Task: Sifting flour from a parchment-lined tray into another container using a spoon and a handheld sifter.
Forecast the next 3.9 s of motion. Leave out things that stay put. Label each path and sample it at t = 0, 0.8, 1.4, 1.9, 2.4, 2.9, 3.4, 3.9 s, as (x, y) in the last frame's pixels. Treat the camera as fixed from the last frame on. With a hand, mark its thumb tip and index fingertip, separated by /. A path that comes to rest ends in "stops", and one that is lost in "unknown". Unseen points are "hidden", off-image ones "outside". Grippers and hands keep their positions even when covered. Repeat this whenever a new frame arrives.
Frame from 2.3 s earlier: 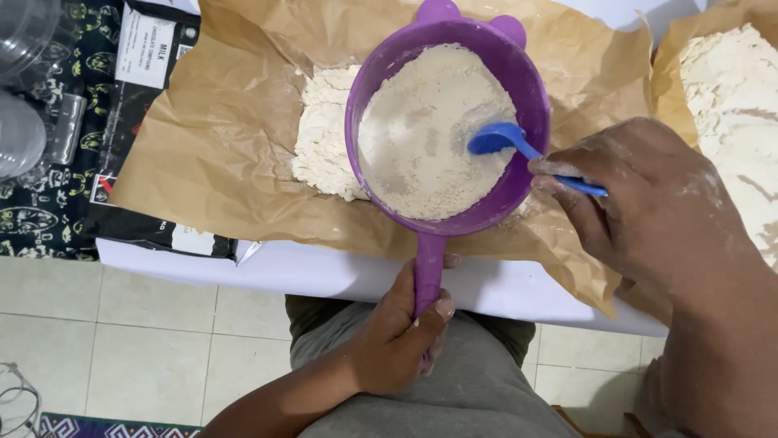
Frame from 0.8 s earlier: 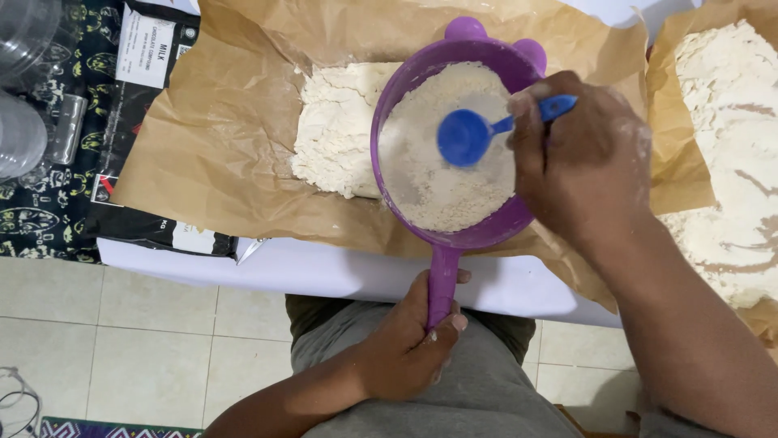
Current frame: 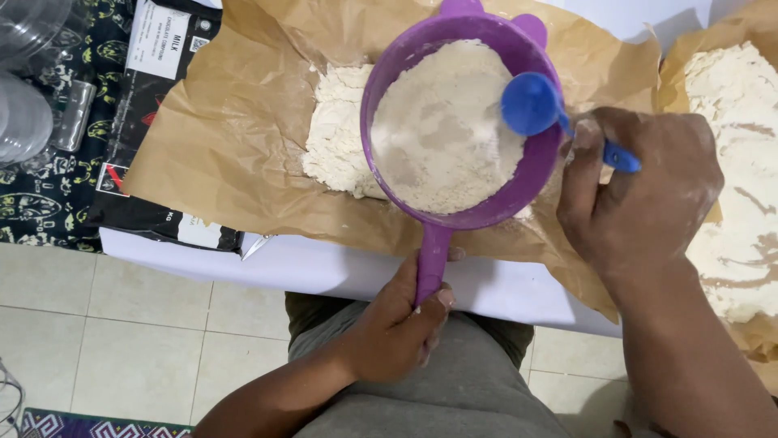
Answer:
purple handheld sifter: (459, 124) (437, 97) (476, 122) (457, 107) (478, 125) (480, 135) (471, 120) (468, 134)
blue plastic spoon: (566, 125) (489, 164) (478, 112) (502, 170) (507, 156) (519, 87) (530, 122) (547, 112)
left hand: (450, 293)/(462, 261) (429, 266)/(442, 236) (446, 285)/(457, 259) (445, 270)/(457, 235) (459, 287)/(469, 266) (445, 297)/(461, 268) (443, 288)/(454, 260) (438, 299)/(456, 266)
right hand: (588, 122)/(589, 120) (522, 201)/(509, 198) (498, 154)/(483, 141) (532, 166)/(510, 169) (520, 106)/(517, 141) (586, 16)/(542, 69) (565, 104)/(553, 107) (570, 90)/(570, 94)

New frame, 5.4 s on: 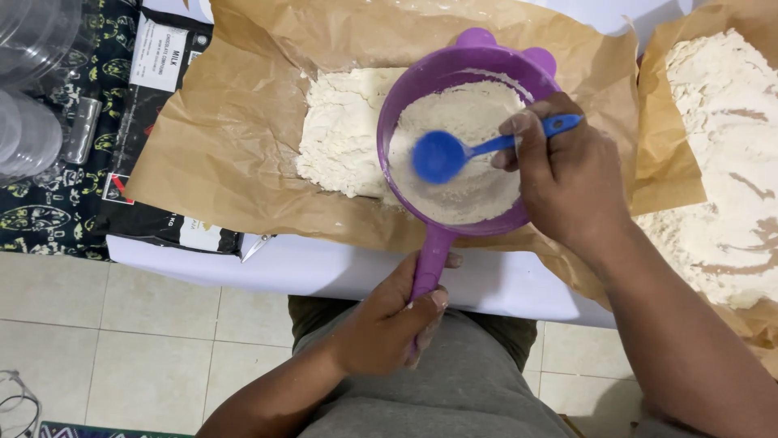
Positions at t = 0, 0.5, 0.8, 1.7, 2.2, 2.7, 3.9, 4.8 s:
purple handheld sifter: (470, 142) (456, 132) (463, 124) (396, 96) (466, 124) (480, 133) (474, 125) (464, 130)
blue plastic spoon: (491, 145) (490, 144) (526, 72) (433, 176) (579, 67) (637, 87) (645, 89) (546, 122)
left hand: (442, 294)/(460, 266) (430, 283)/(445, 261) (438, 293)/(452, 262) (395, 253)/(410, 224) (440, 297)/(460, 258) (457, 293)/(477, 259) (435, 294)/(457, 258) (448, 305)/(464, 266)
right hand: (528, 111)/(509, 135) (518, 102)/(508, 121) (554, 47)/(539, 66) (459, 201)/(451, 194) (651, 127)/(615, 100) (722, 166)/(683, 132) (743, 158)/(691, 123) (605, 115)/(580, 115)

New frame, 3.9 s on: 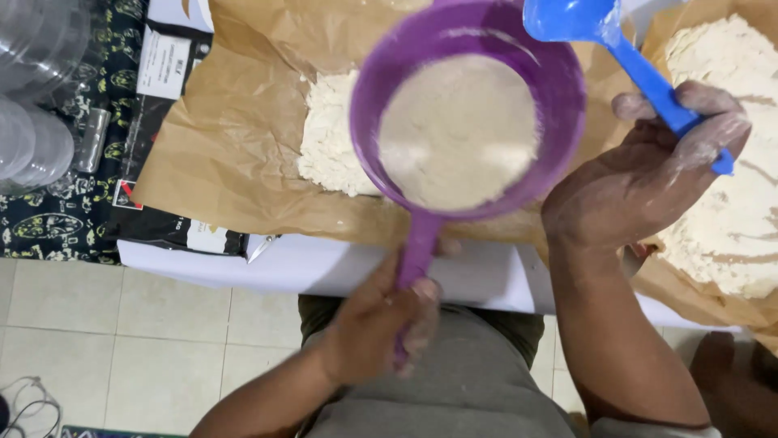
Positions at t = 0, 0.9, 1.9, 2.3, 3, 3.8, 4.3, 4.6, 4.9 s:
purple handheld sifter: (466, 113) (457, 119) (455, 112) (450, 108) (464, 106) (453, 105) (455, 103) (461, 111) (453, 116)
blue plastic spoon: (635, 67) (537, 106) (518, 114) (500, 108) (472, 128) (495, 106) (445, 159) (448, 147) (489, 124)
left hand: (432, 284)/(454, 248) (445, 295)/(461, 257) (440, 286)/(456, 250) (446, 291)/(456, 251) (450, 284)/(462, 249) (448, 280)/(460, 242) (454, 281)/(463, 245) (456, 284)/(467, 244) (444, 280)/(459, 244)
right hand: (735, 132)/(683, 100) (595, 95)/(572, 98) (561, 100)/(546, 105) (521, 106)/(516, 108) (483, 153)/(476, 149) (509, 117)/(504, 135) (454, 181)/(451, 176) (450, 166)/(454, 177) (516, 132)/(495, 145)

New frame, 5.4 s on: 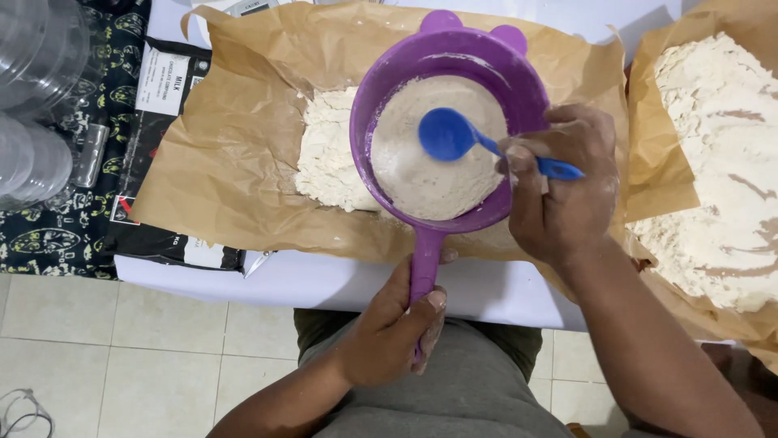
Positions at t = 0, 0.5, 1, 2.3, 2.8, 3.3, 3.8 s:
purple handheld sifter: (449, 133) (446, 122) (499, 124) (415, 114) (418, 121) (499, 128) (533, 137)
blue plastic spoon: (492, 146) (577, 106) (640, 108) (538, 98) (564, 100) (579, 128) (611, 141)
left hand: (439, 294)/(455, 258) (449, 296)/(460, 260) (478, 310)/(495, 275) (442, 298)/(458, 263) (425, 294)/(439, 258) (465, 312)/(483, 275) (351, 401)/(357, 384)
right hand: (521, 153)/(503, 160) (640, 116)/(622, 113) (731, 158)/(703, 128) (617, 132)/(587, 123) (640, 105)/(613, 104) (615, 134)/(629, 85) (649, 144)/(664, 106)

